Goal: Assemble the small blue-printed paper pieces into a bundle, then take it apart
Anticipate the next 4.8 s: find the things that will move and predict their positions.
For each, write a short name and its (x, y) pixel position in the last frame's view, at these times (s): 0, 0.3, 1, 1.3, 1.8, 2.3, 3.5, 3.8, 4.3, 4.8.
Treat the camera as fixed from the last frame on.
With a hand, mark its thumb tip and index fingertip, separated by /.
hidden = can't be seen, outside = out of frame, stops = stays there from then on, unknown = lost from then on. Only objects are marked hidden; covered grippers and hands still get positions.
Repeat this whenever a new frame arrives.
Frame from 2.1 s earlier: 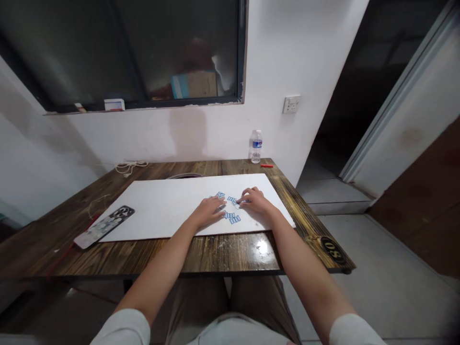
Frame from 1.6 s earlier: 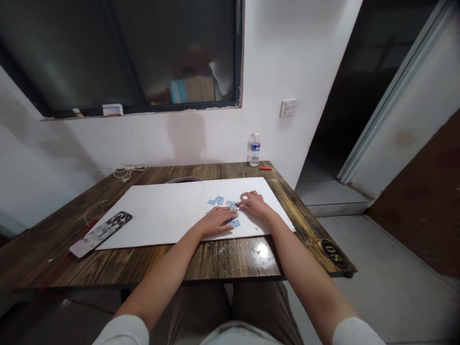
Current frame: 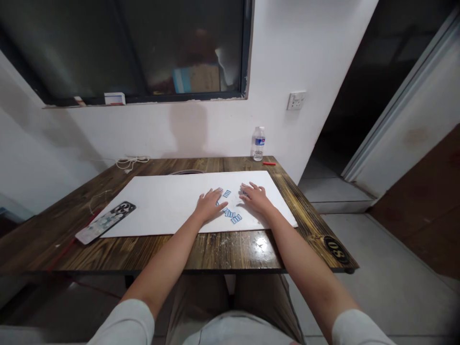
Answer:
blue-printed paper piece: hidden hidden hidden hidden hidden hidden (250, 196) (251, 198) (257, 197) (262, 196)
left hand: (226, 202)/(225, 192) (227, 209)/(226, 201) (232, 216)/(234, 209) (231, 215)/(233, 206) (233, 223)/(239, 212) (229, 215)/(233, 210) (222, 204)/(223, 202) (208, 195)/(210, 194) (214, 202)/(213, 197) (207, 203)/(208, 197)
right hand: (241, 197)/(239, 190) (247, 199)/(243, 197) (246, 199)/(240, 197) (243, 201)/(238, 199) (243, 204)/(239, 198) (240, 203)/(236, 197) (250, 193)/(248, 188) (253, 195)/(258, 195) (260, 196)/(260, 191) (259, 197)/(259, 190)

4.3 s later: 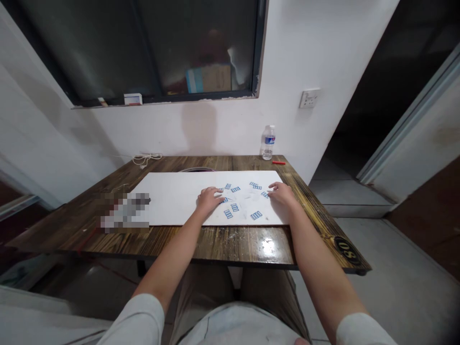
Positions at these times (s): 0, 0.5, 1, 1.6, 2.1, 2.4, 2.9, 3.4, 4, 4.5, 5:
blue-printed paper piece: (228, 187) (228, 187) (228, 187) (228, 187) (228, 187) (228, 187) (228, 187) (228, 187) (222, 186) (222, 186) (218, 184)
left hand: (223, 197)/(221, 193) (216, 198)/(217, 192) (219, 196)/(226, 194) (228, 202)/(230, 203) (222, 199)/(224, 202) (216, 199)/(220, 200) (218, 194)/(218, 196) (228, 198)/(230, 191) (228, 196)/(225, 189) stops
right hand: (268, 193)/(269, 188) (267, 194)/(267, 188) (263, 188)/(261, 187) (239, 207)/(234, 199) (239, 203)/(238, 198) (253, 190)/(251, 189) (266, 190)/(264, 194) (259, 192)/(255, 185) (260, 188)/(258, 184) (259, 189)/(254, 186) (260, 189)/(255, 187)

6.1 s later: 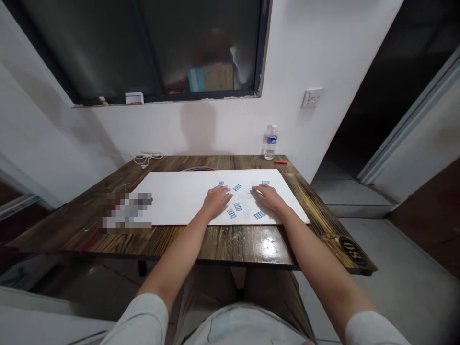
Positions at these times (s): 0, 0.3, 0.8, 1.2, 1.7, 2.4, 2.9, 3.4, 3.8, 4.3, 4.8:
blue-printed paper piece: hidden hidden (273, 190) (272, 193) (272, 193) (272, 193) (256, 190) (238, 197) (225, 185) (225, 186) (232, 190)
blue-printed paper piece: (231, 213) (231, 213) (231, 213) (231, 213) (231, 213) (231, 213) (231, 213) (231, 213) (232, 211) (232, 211) (235, 202)
blue-printed paper piece: (256, 192) (260, 190) (267, 187) stops
left hand: (230, 195)/(231, 191) (223, 193)/(226, 191) (220, 192)/(224, 191) (221, 192)/(225, 191) (221, 191)/(226, 191) (222, 192)/(226, 191) (230, 193)/(233, 192) (238, 197)/(237, 198) (226, 187)/(225, 188) (225, 187)/(224, 189) (233, 191)/(230, 194)
right hand: (258, 193)/(251, 188) (260, 190)/(254, 186) (273, 186)/(274, 185) (270, 194)/(277, 194) (270, 195)/(274, 194) (271, 195)/(272, 193) (253, 190)/(256, 190) (240, 201)/(241, 199) (234, 216)/(232, 207) (232, 219)/(230, 209) (235, 200)/(236, 201)

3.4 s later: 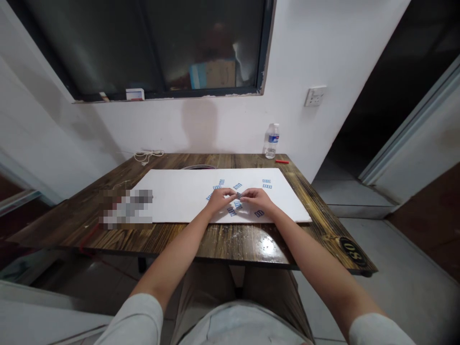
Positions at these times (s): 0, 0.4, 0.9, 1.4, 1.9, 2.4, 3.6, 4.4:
blue-printed paper piece: (238, 196) (226, 183) (225, 185) (232, 189) (237, 195) (235, 192) (239, 195) (234, 190)
blue-printed paper piece: (233, 212) (232, 210) (232, 210) (235, 200) (239, 197) hidden hidden hidden
blue-printed paper piece: (238, 205) (238, 205) (238, 205) (238, 205) (238, 205) (238, 205) (240, 195) hidden
left hand: (238, 196)/(237, 196) (226, 185)/(226, 187) (225, 186)/(225, 187) (233, 190)/(230, 193) (239, 196)/(236, 200) (237, 194)/(234, 193) (239, 198)/(237, 197) (236, 192)/(232, 192)
right hand: (240, 200)/(241, 198) (234, 214)/(232, 206) (232, 217)/(230, 208) (235, 199)/(236, 200) (239, 194)/(241, 191) (239, 197)/(239, 197) (240, 193)/(244, 194) (258, 214)/(257, 207)

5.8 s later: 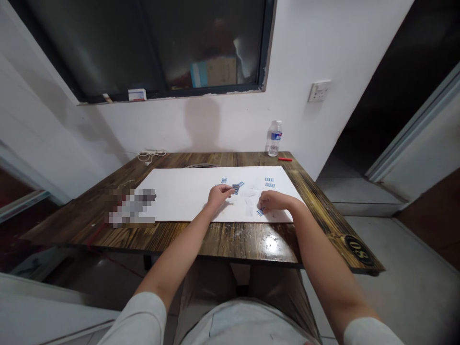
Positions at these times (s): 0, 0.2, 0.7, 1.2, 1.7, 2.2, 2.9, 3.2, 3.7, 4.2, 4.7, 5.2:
blue-printed paper piece: (260, 211) (260, 211) (260, 210) (260, 217) (259, 216) (241, 195) (242, 195) hidden hidden hidden hidden hidden
blue-printed paper piece: (270, 184) (270, 184) (270, 184) (270, 184) (270, 184) (270, 184) (270, 184) (269, 185) (269, 189) (268, 192) (266, 192) (253, 195)
right hand: (265, 212)/(260, 211) (264, 213)/(261, 211) (265, 211)/(260, 209) (263, 222)/(261, 219) (260, 214)/(259, 218) (241, 194)/(240, 196) (247, 189)/(250, 191) (266, 189)/(266, 182) (271, 191)/(268, 189) (271, 195)/(267, 194) (265, 191)/(263, 186) (250, 194)/(252, 195)

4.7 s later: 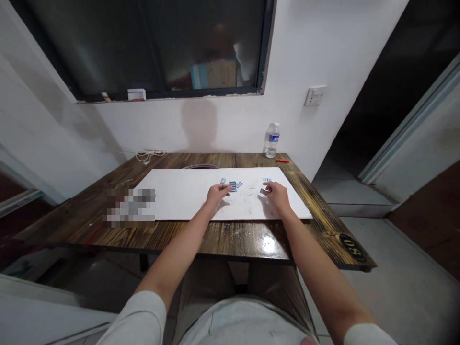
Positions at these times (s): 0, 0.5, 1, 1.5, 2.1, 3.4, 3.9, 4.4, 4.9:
blue-printed paper piece: (233, 186) (235, 188) (241, 193) (241, 193) (243, 196) (238, 191) stops
blue-printed paper piece: (264, 192) (252, 195) (245, 197) (244, 197) hidden hidden hidden hidden hidden
blue-printed paper piece: (267, 180) (267, 180) (267, 180) (267, 180) (267, 180) (267, 180) (269, 186) (268, 190) (270, 191)
left hand: (235, 187)/(231, 188) (236, 189)/(233, 190) (242, 196)/(238, 197) (241, 195)/(237, 196) (244, 199)/(239, 200) (239, 192)/(235, 194) stops
right hand: (263, 191)/(261, 186) (249, 194)/(251, 195) (246, 192)/(249, 194) (247, 192)/(248, 194) (244, 195)/(248, 195) (275, 191)/(273, 188) (271, 192)/(271, 184) (271, 191)/(268, 191) (272, 193)/(268, 189)

